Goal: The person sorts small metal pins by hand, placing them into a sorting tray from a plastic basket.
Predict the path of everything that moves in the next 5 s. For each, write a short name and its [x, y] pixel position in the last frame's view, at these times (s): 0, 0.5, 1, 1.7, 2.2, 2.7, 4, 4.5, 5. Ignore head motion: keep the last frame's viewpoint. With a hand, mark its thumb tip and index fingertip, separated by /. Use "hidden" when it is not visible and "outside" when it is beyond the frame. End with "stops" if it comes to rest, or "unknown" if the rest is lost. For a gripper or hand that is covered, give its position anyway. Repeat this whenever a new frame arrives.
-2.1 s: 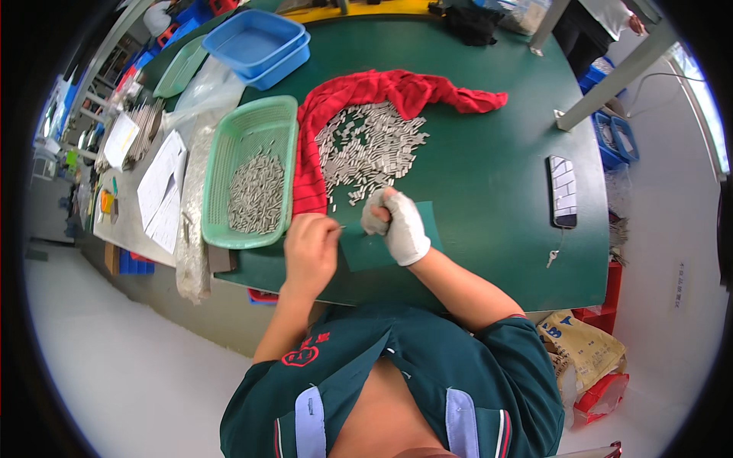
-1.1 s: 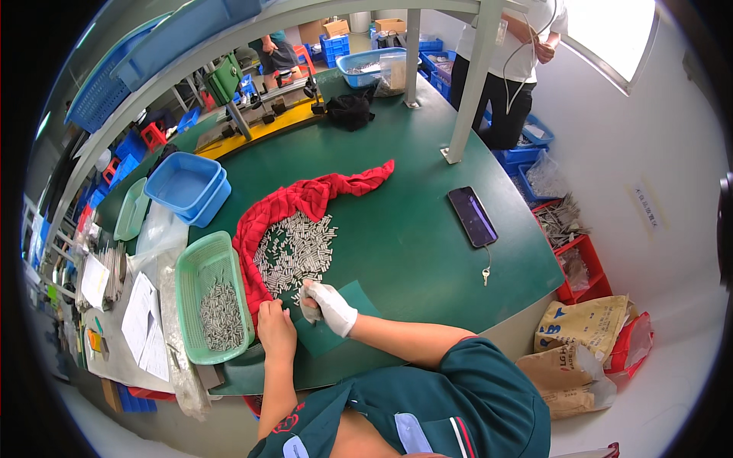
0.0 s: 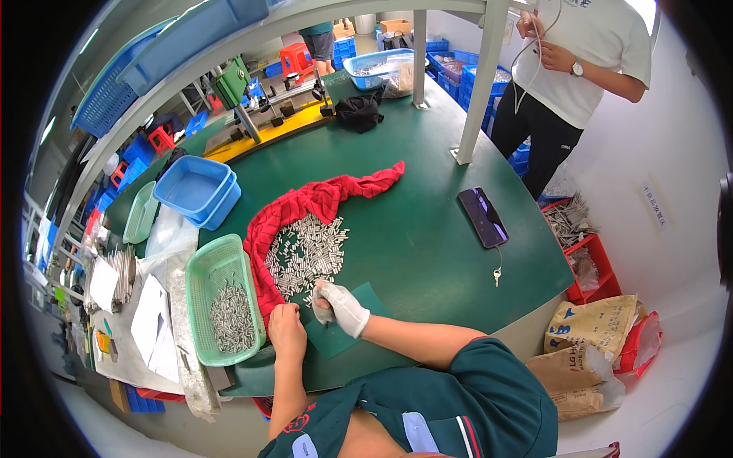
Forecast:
small metal pin: hidden hidden hidden [296, 309] [303, 322] [313, 323] [325, 330] stops
left hand: [297, 315]/[294, 309] [298, 316]/[296, 310] [298, 314]/[293, 312] [295, 313]/[291, 310] [297, 323]/[297, 316] [311, 326]/[309, 321] [321, 337]/[318, 334] unknown
right hand: [318, 279]/[327, 304] [318, 279]/[326, 304] [320, 277]/[328, 301] [324, 284]/[325, 305] [326, 279]/[333, 305] [326, 278]/[334, 303] [335, 268]/[339, 300] [332, 271]/[338, 301] [329, 278]/[335, 303]

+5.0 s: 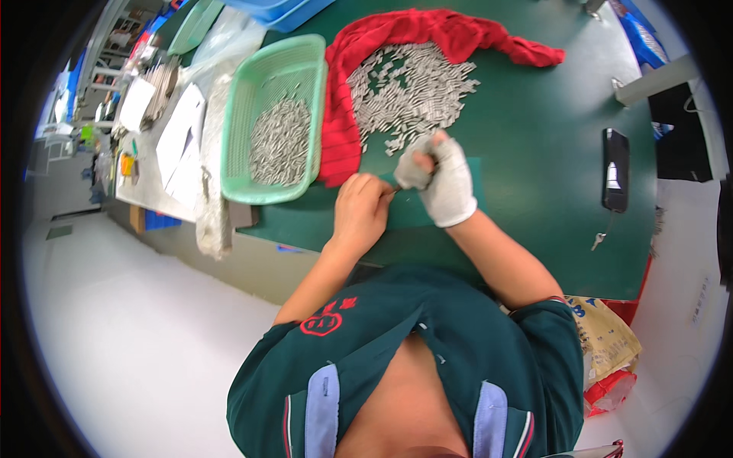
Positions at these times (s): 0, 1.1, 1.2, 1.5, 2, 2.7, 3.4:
small metal pin: hidden hidden hidden hidden hidden [387, 128] [382, 167]
left hand: [383, 197]/[381, 194] [283, 154]/[278, 153] [277, 152]/[273, 151] [277, 155]/[273, 147] [375, 138]/[376, 128] [380, 132]/[378, 128] [374, 167]/[378, 158]
right hand: [431, 134]/[424, 168] [409, 139]/[404, 173] [409, 138]/[405, 172] [407, 141]/[402, 177] [363, 224]/[377, 226] [357, 227]/[377, 228] [374, 213]/[383, 222]

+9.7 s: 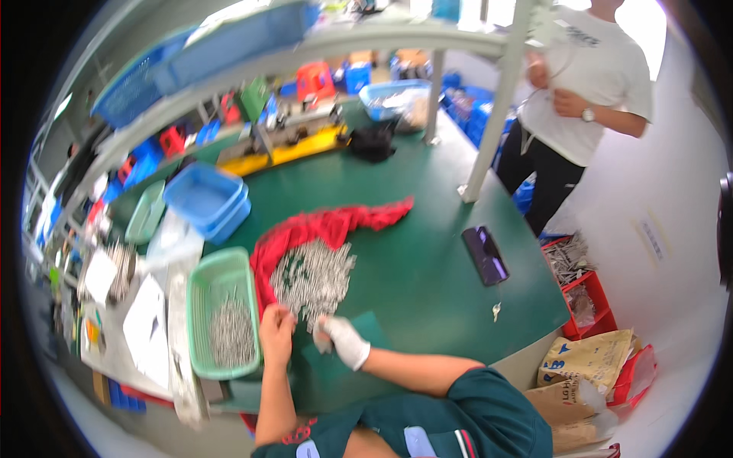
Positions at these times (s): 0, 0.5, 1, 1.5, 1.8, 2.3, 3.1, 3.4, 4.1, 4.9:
small metal pin: hidden [298, 324] [302, 324] [326, 346] [311, 336] [308, 339] [310, 340] [314, 343] [327, 350] [327, 349]
left hand: [291, 314]/[287, 309] [295, 328]/[292, 320] [300, 330]/[297, 323] [322, 351]/[317, 345] [311, 341]/[305, 336] [304, 346]/[300, 338] [307, 346]/[303, 339] [312, 350]/[308, 342] [322, 355]/[319, 350] [321, 355]/[319, 350]
right hand: [321, 314]/[323, 337] [335, 304]/[341, 331] [335, 305]/[340, 331] [339, 305]/[342, 332] [334, 312]/[335, 334] [312, 339]/[314, 337] [313, 339]/[312, 338] [319, 318]/[319, 321] [344, 292]/[346, 315] [339, 297]/[343, 317]

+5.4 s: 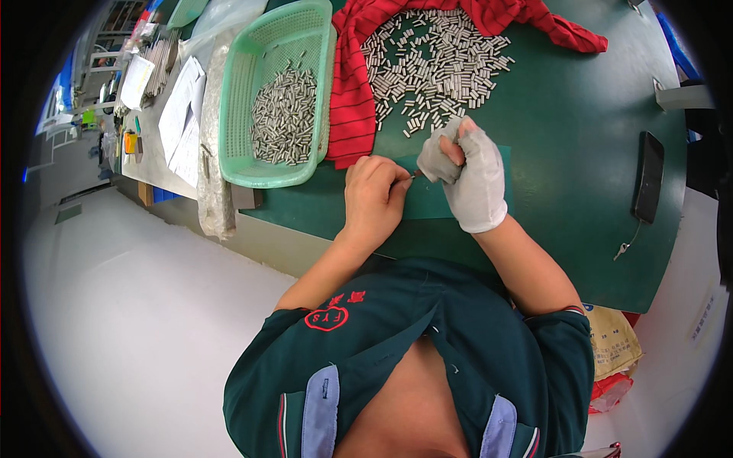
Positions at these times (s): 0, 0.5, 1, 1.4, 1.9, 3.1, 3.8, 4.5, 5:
small reddish-brown deburring tool: [418, 173] [420, 177] [426, 185] [420, 177] [422, 176] [421, 176] [417, 178] [429, 170] [425, 170]
small metal pin: [412, 177] [412, 175] [361, 171] hidden hidden hidden hidden hidden hidden
small metal pin: hidden hidden hidden hidden [411, 129] [401, 151] [404, 158] [405, 170] [407, 170]
left hand: [403, 181]/[401, 177] [403, 178]/[401, 175] [359, 176]/[354, 168] [309, 135]/[305, 127] [402, 136]/[402, 128] [396, 153]/[397, 145] [398, 161]/[398, 154] [401, 173]/[407, 152] [402, 173]/[408, 156]
right hand: [465, 120]/[457, 155] [456, 125]/[449, 160] [462, 125]/[454, 160] [463, 119]/[456, 155] [462, 114]/[455, 150] [470, 110]/[459, 151] [464, 122]/[460, 159] [498, 127]/[486, 166] [482, 125]/[477, 159]

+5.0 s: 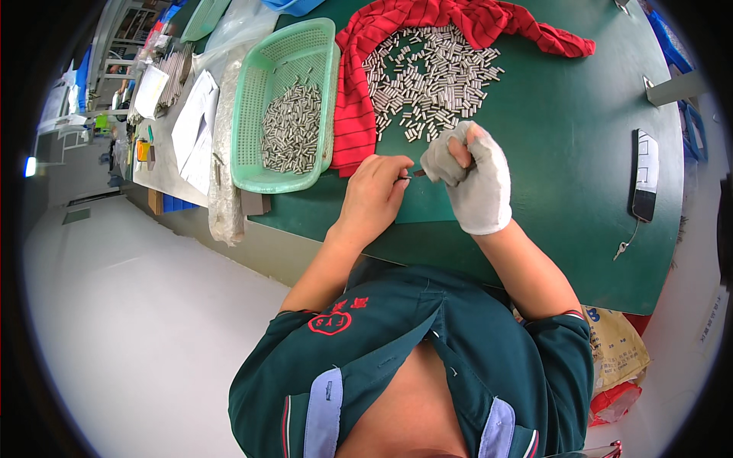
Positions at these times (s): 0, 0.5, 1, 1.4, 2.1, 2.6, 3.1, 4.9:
left hand: [402, 181]/[406, 164] [402, 180]/[401, 173] [401, 181]/[402, 175] [402, 179]/[402, 174] [407, 184]/[407, 179] [355, 161]/[351, 156] [386, 146]/[381, 139] [404, 179]/[403, 176]
right hand: [470, 129]/[468, 161] [469, 120]/[466, 153] [468, 120]/[463, 155] [466, 119]/[460, 154] [457, 138]/[449, 175] [482, 113]/[472, 153] [467, 116]/[464, 154] [469, 117]/[464, 152]

